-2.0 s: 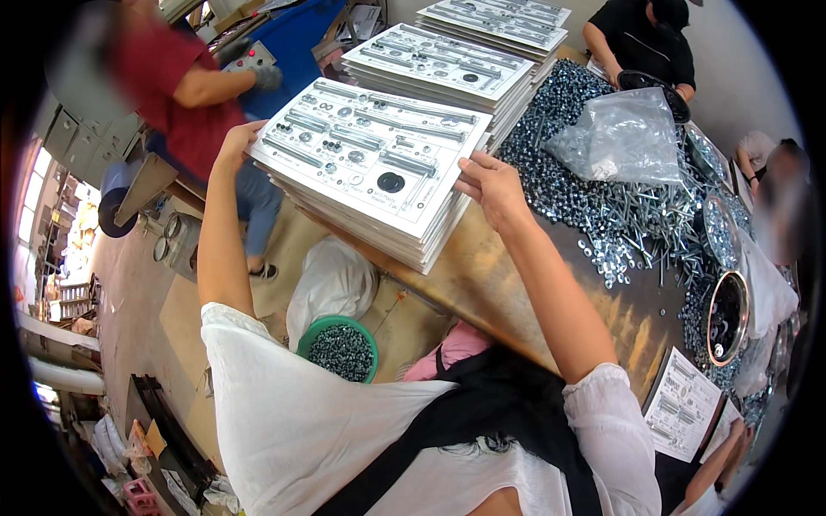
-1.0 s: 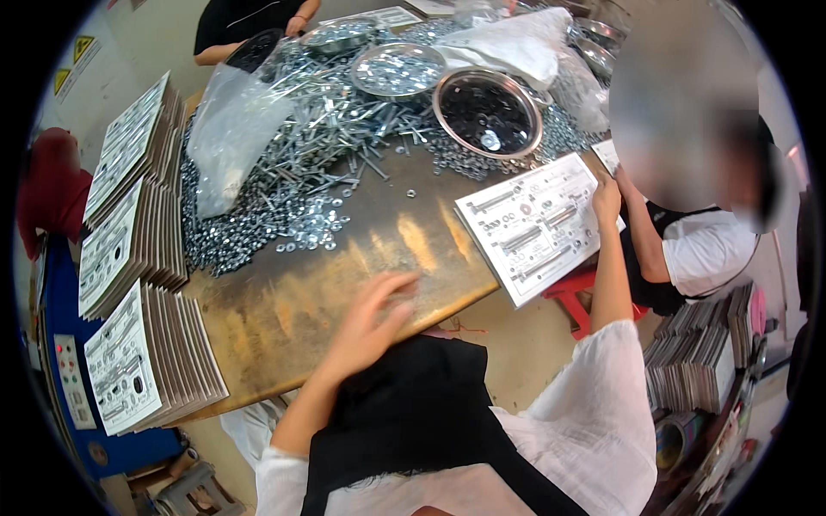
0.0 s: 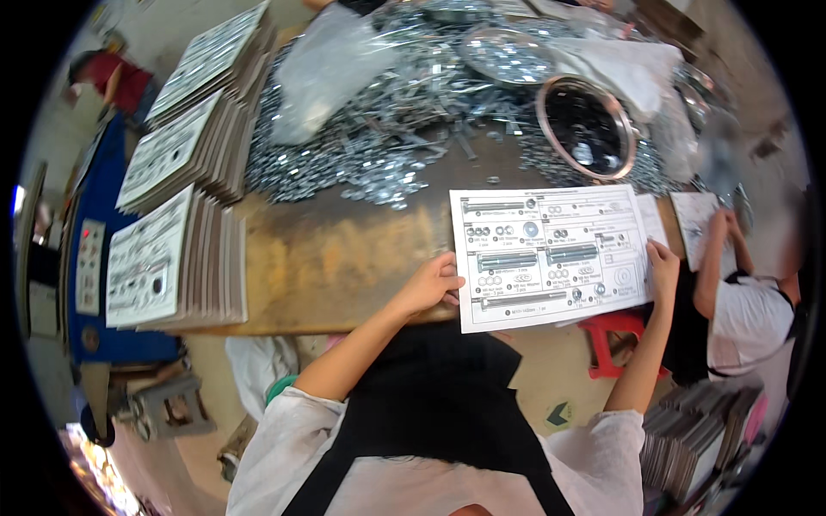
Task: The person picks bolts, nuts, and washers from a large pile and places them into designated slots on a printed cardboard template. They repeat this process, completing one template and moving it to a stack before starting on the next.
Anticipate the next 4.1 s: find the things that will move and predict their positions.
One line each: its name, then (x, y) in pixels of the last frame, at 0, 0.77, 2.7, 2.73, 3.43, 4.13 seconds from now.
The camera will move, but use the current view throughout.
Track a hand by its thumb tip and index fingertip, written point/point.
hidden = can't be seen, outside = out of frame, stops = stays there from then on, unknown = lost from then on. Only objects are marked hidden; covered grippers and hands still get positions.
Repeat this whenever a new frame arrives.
printed cardboard hardware template: (549, 255) (386, 273) stops
long silver bolt: hidden hidden hidden hidden (422, 142) (424, 211)
left hand: (462, 279)/(467, 264) (299, 296)/(307, 291) (404, 252)/(414, 244) (406, 252)/(414, 244) (409, 150)/(408, 142) (386, 232)/(390, 219)
right hand: (648, 245)/(646, 241) (509, 260)/(508, 254) (467, 244)/(459, 235) (466, 242)/(459, 233) (439, 148)/(440, 143) (473, 219)/(468, 211)

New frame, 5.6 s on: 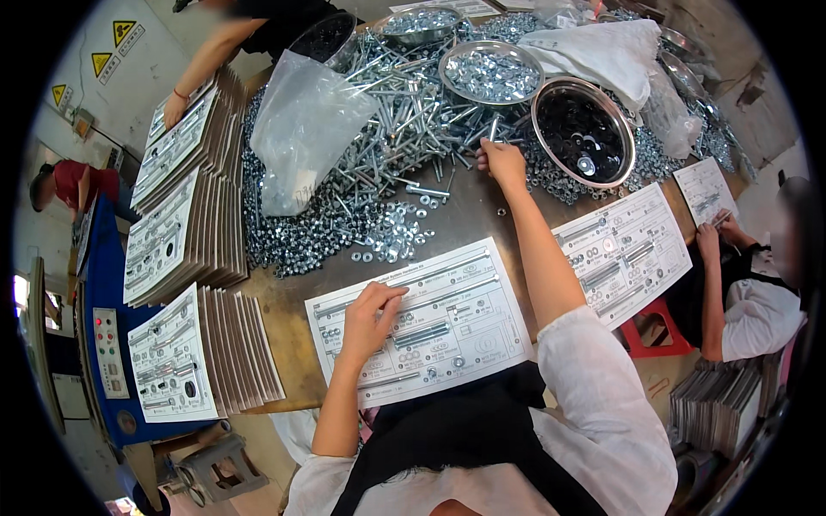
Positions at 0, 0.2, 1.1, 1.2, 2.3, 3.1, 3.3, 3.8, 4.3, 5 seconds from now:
short thick silver bolt: (493, 130) (471, 156) (490, 316) (491, 316) (478, 320) stops
black plastic washer: hidden hidden hidden hidden hidden (424, 325) (440, 319) (485, 341) stops
left hand: (399, 299)/(406, 289) (409, 269)/(412, 257) (481, 324)/(484, 312) (481, 325)/(484, 314) (418, 322)/(420, 315) (418, 318)/(431, 293) (439, 317)/(441, 299) (385, 335)/(391, 327) (316, 357)/(316, 354) (313, 329)/(312, 322)
right hand: (479, 140)/(477, 154) (457, 179)/(463, 194) (502, 341)/(517, 338) (503, 340)/(517, 337) (597, 154)/(600, 146) (549, 172)/(544, 161) (458, 312)/(456, 292) (492, 334)/(494, 328) (493, 304)/(495, 300) (340, 249)/(340, 247)

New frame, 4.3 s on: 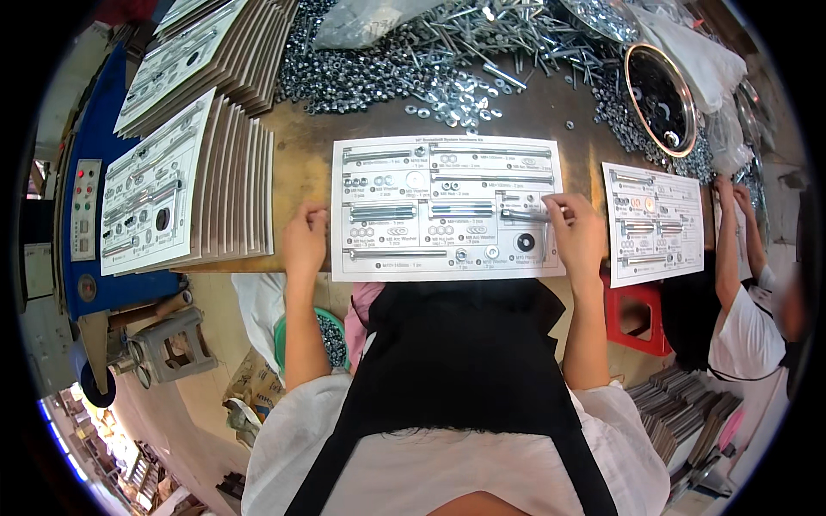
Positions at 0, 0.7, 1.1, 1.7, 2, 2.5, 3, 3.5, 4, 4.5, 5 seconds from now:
small bunch of steel nuts: hidden hidden (385, 113) (357, 115) (416, 114) (454, 159) (452, 158) stops
small bunch of steel nuts: hidden hidden hidden hidden hidden hidden hidden (388, 101) (437, 231) stops
left hand: (322, 213)/(322, 211) (334, 176)/(334, 169) (348, 116)/(343, 113) (362, 126)/(354, 122) (360, 131)/(352, 129) (360, 130)/(352, 129) (359, 131)/(353, 129) (359, 127)/(353, 120) (434, 239)/(429, 228) (358, 142)/(353, 135) (350, 122)/(344, 119)
right hand: (545, 205)/(547, 203) (389, 103)/(389, 101) (388, 112)/(390, 109) (364, 121)/(367, 113) (423, 128)/(423, 116) (457, 165)/(457, 155) (392, 102)/(393, 92) (388, 108)/(391, 99) (453, 240)/(451, 227) (427, 157)/(421, 148) (375, 114)/(373, 109)

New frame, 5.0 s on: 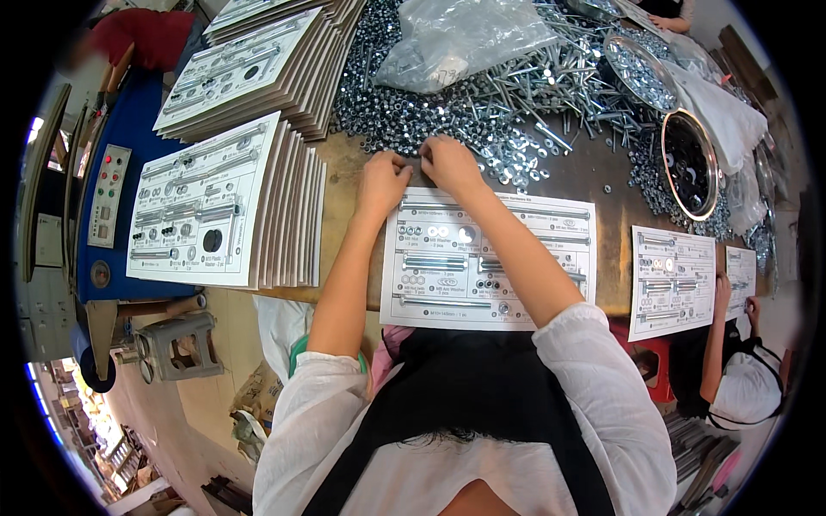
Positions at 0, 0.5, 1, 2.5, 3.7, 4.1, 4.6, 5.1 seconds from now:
small bunch of steel nuts: (413, 160) (400, 159) (408, 277) (404, 279) hidden hidden hidden hidden
small bunch of silver washers: hidden hidden hidden hidden (537, 173) (543, 175) (565, 211) (560, 230)
left hand: (401, 163)/(396, 159) (385, 156)/(375, 151) (405, 285)/(400, 272) (564, 230)/(563, 217) (532, 168)/(525, 163) (530, 175)/(529, 165) (531, 176)/(530, 167) (530, 185)/(531, 175)
right hand: (427, 158)/(425, 153) (405, 181)/(408, 170) (420, 286)/(419, 274) (602, 212)/(597, 203) (543, 179)/(545, 172) (552, 178)/(554, 172) (566, 211)/(565, 203) (557, 234)/(558, 224)

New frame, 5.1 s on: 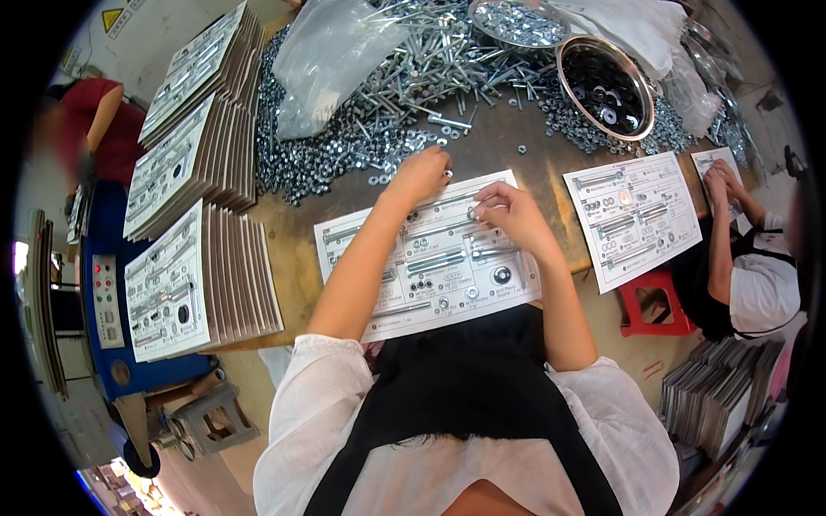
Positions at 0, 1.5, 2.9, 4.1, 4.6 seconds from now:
small bunch of silver washers: (475, 212) (452, 276) stops
small bunch of silver washers: hidden hidden (459, 166) (456, 162) (386, 268)
left hand: (446, 178)/(445, 168) (405, 189)/(395, 187) (448, 163)/(445, 160) (454, 171)/(449, 160) (393, 276)/(387, 261)
right hand: (477, 215)/(476, 206) (442, 185)/(446, 183) (470, 164)/(472, 163) (471, 160)/(464, 156) (497, 192)/(488, 186)

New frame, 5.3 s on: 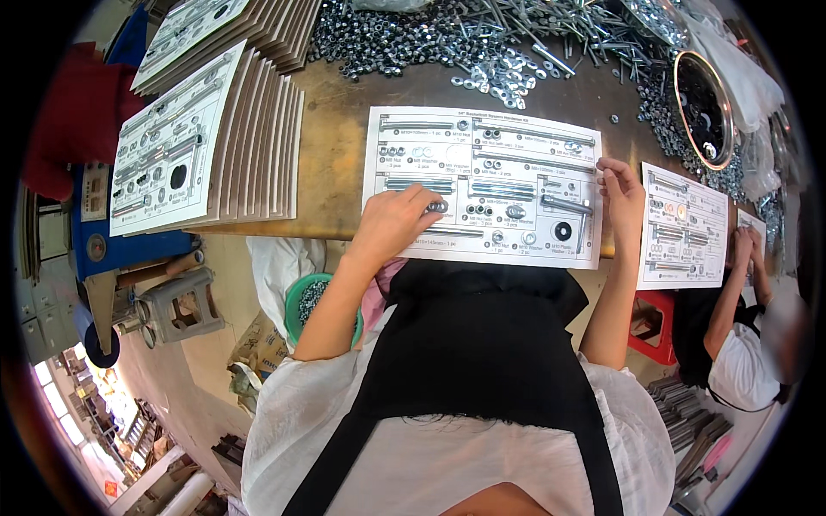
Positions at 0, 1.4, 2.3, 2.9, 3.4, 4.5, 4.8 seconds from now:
printed cardboard hardware template: (484, 186) (394, 133) (165, 150) (155, 144) stops
printed cardboard hardware template: (751, 239) (751, 239) (751, 239) (751, 239) (681, 231) (607, 204) (514, 192)
small bunch of silver washers: (436, 206) (336, 160) (336, 160) hidden hidden hidden hidden
left hand: (437, 216)/(434, 203) (243, 244)/(247, 192) (116, 216)/(118, 185) (89, 230)/(82, 216) (622, 220)/(624, 219) (467, 189)/(474, 172) (368, 188)/(375, 176)
right hand: (606, 171)/(599, 162) (659, 53)/(626, 42) (245, 68)/(246, 65) (501, 78)/(487, 70) (725, 241)/(729, 227) (670, 235)/(671, 222) (611, 217)/(610, 202)

